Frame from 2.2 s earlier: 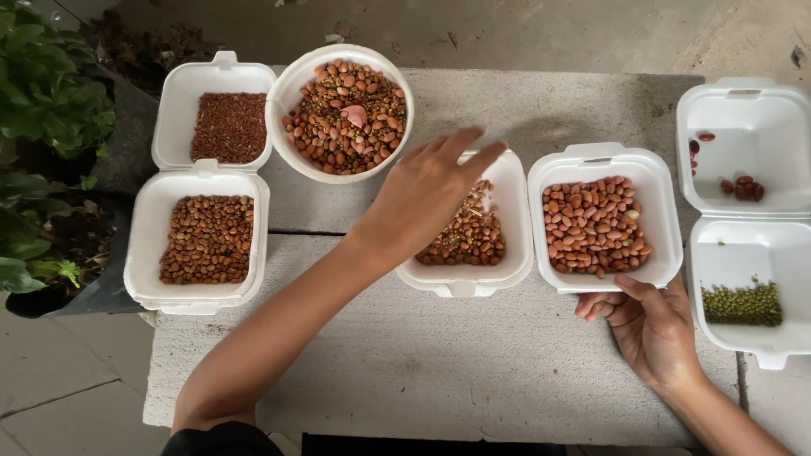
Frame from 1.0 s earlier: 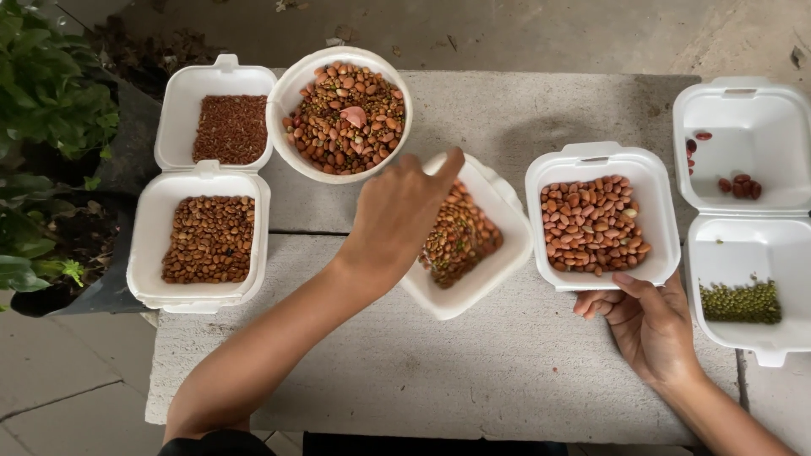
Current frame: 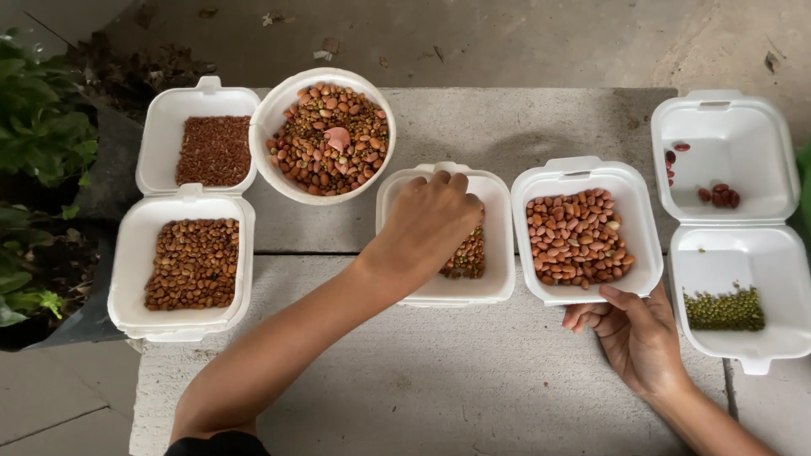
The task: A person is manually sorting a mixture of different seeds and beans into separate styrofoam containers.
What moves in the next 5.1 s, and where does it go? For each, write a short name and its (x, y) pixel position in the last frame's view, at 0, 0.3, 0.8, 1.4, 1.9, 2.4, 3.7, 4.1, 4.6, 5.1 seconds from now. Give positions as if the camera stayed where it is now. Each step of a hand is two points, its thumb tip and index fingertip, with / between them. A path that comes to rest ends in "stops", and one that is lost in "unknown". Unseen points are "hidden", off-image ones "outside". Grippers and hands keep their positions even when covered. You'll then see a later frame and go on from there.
left hand: (451, 212)/(448, 223) (444, 207)/(443, 211) (491, 225)/(500, 218) (432, 183)/(460, 177) (420, 195)/(440, 190) (444, 206)/(441, 212) (543, 239)/(553, 224) (564, 278)/(604, 248) (529, 237)/(559, 216) (496, 240)/(522, 227)
right hand: (603, 292)/(606, 258) (603, 290)/(605, 257) (610, 288)/(602, 267) (599, 301)/(605, 265) (595, 304)/(600, 266) (594, 304)/(598, 268) (573, 321)/(668, 244) (573, 316)/(640, 244) (574, 315)/(629, 249) (580, 312)/(623, 251)

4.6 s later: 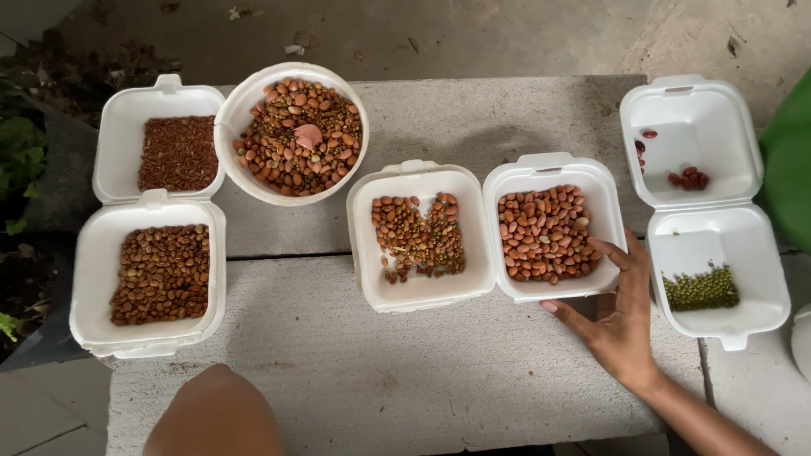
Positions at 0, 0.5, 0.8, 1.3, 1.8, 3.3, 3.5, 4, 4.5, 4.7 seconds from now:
left hand: (496, 237)/(524, 215) (466, 240)/(491, 227) (427, 210)/(416, 227) (430, 206)/(434, 216) (476, 220)/(488, 200) (473, 189)/(490, 173) (432, 192)/(437, 198) (415, 202)/(415, 218) (486, 216)/(502, 201) (475, 196)/(489, 179)

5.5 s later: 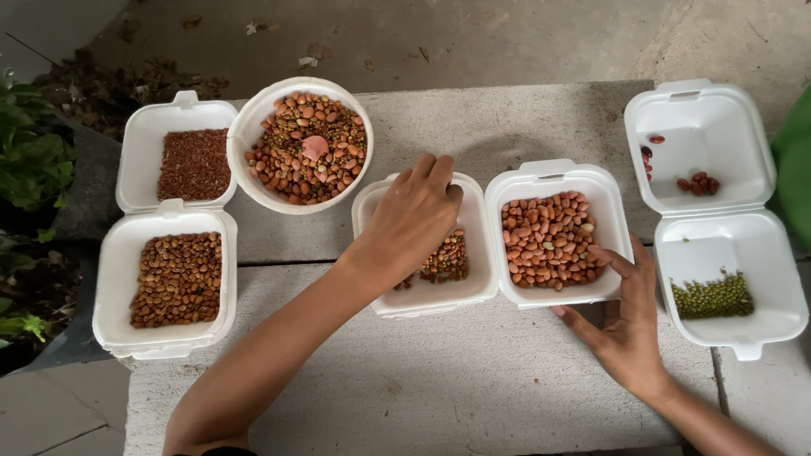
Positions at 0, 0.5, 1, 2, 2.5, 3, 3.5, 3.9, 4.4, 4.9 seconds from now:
left hand: (440, 208)/(431, 213) (467, 210)/(457, 218) (452, 227)/(444, 230) (384, 205)/(382, 230) (397, 199)/(401, 222) (410, 209)/(412, 225) (423, 189)/(442, 199) (396, 197)/(393, 216) (399, 206)/(402, 221) (402, 203)/(431, 198)

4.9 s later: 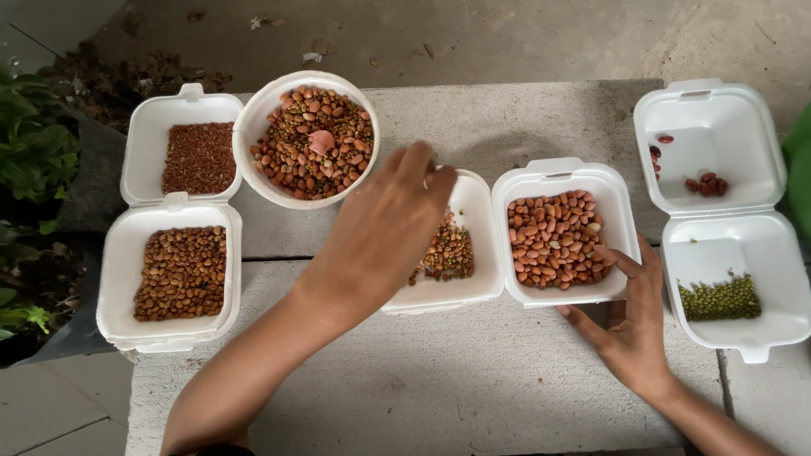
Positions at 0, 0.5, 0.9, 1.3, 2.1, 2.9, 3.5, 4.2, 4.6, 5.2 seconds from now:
left hand: (409, 199)/(438, 194) (420, 239)/(432, 247) (365, 229)/(386, 248) (398, 242)/(409, 264) (419, 218)/(418, 229) (379, 213)/(384, 222) (393, 228)/(403, 239) (526, 244)/(524, 243) (393, 185)/(462, 174) (395, 211)/(402, 229)

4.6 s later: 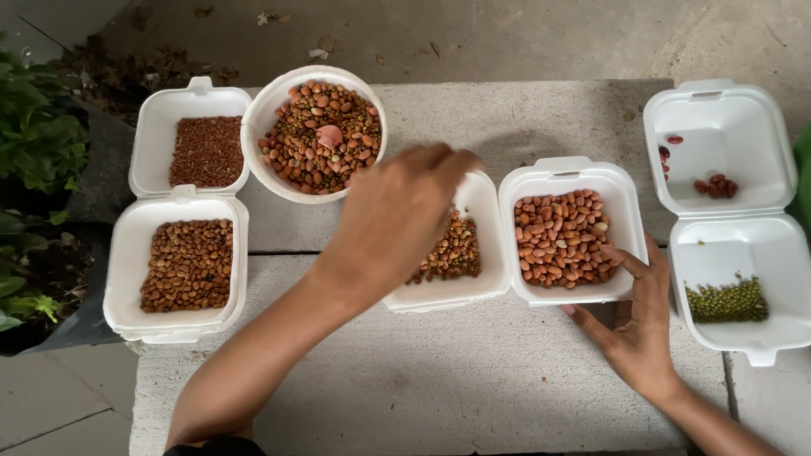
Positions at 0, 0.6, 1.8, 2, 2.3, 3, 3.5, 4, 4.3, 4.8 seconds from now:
left hand: (402, 181)/(471, 171) (402, 208)/(409, 226) (424, 206)/(427, 220) (421, 205)/(421, 220) (475, 203)/(501, 180) (419, 222)/(429, 236) (419, 216)/(423, 233) (534, 249)/(546, 229) (518, 216)/(537, 200) (388, 210)/(399, 224)

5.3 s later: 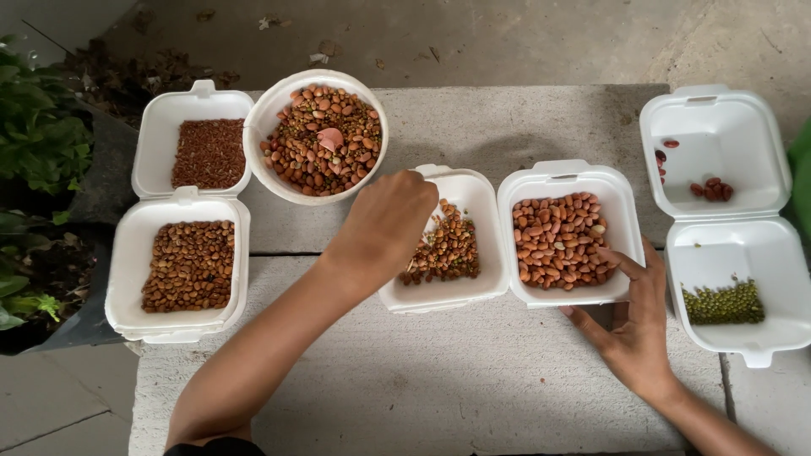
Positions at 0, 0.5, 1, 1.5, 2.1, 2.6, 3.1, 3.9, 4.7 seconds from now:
left hand: (389, 213)/(404, 226) (401, 212)/(411, 225) (401, 214)/(414, 230) (414, 212)/(418, 227) (443, 210)/(454, 218) (397, 217)/(402, 246) (393, 235)/(405, 246) (474, 243)/(465, 248) (442, 261)/(442, 282)

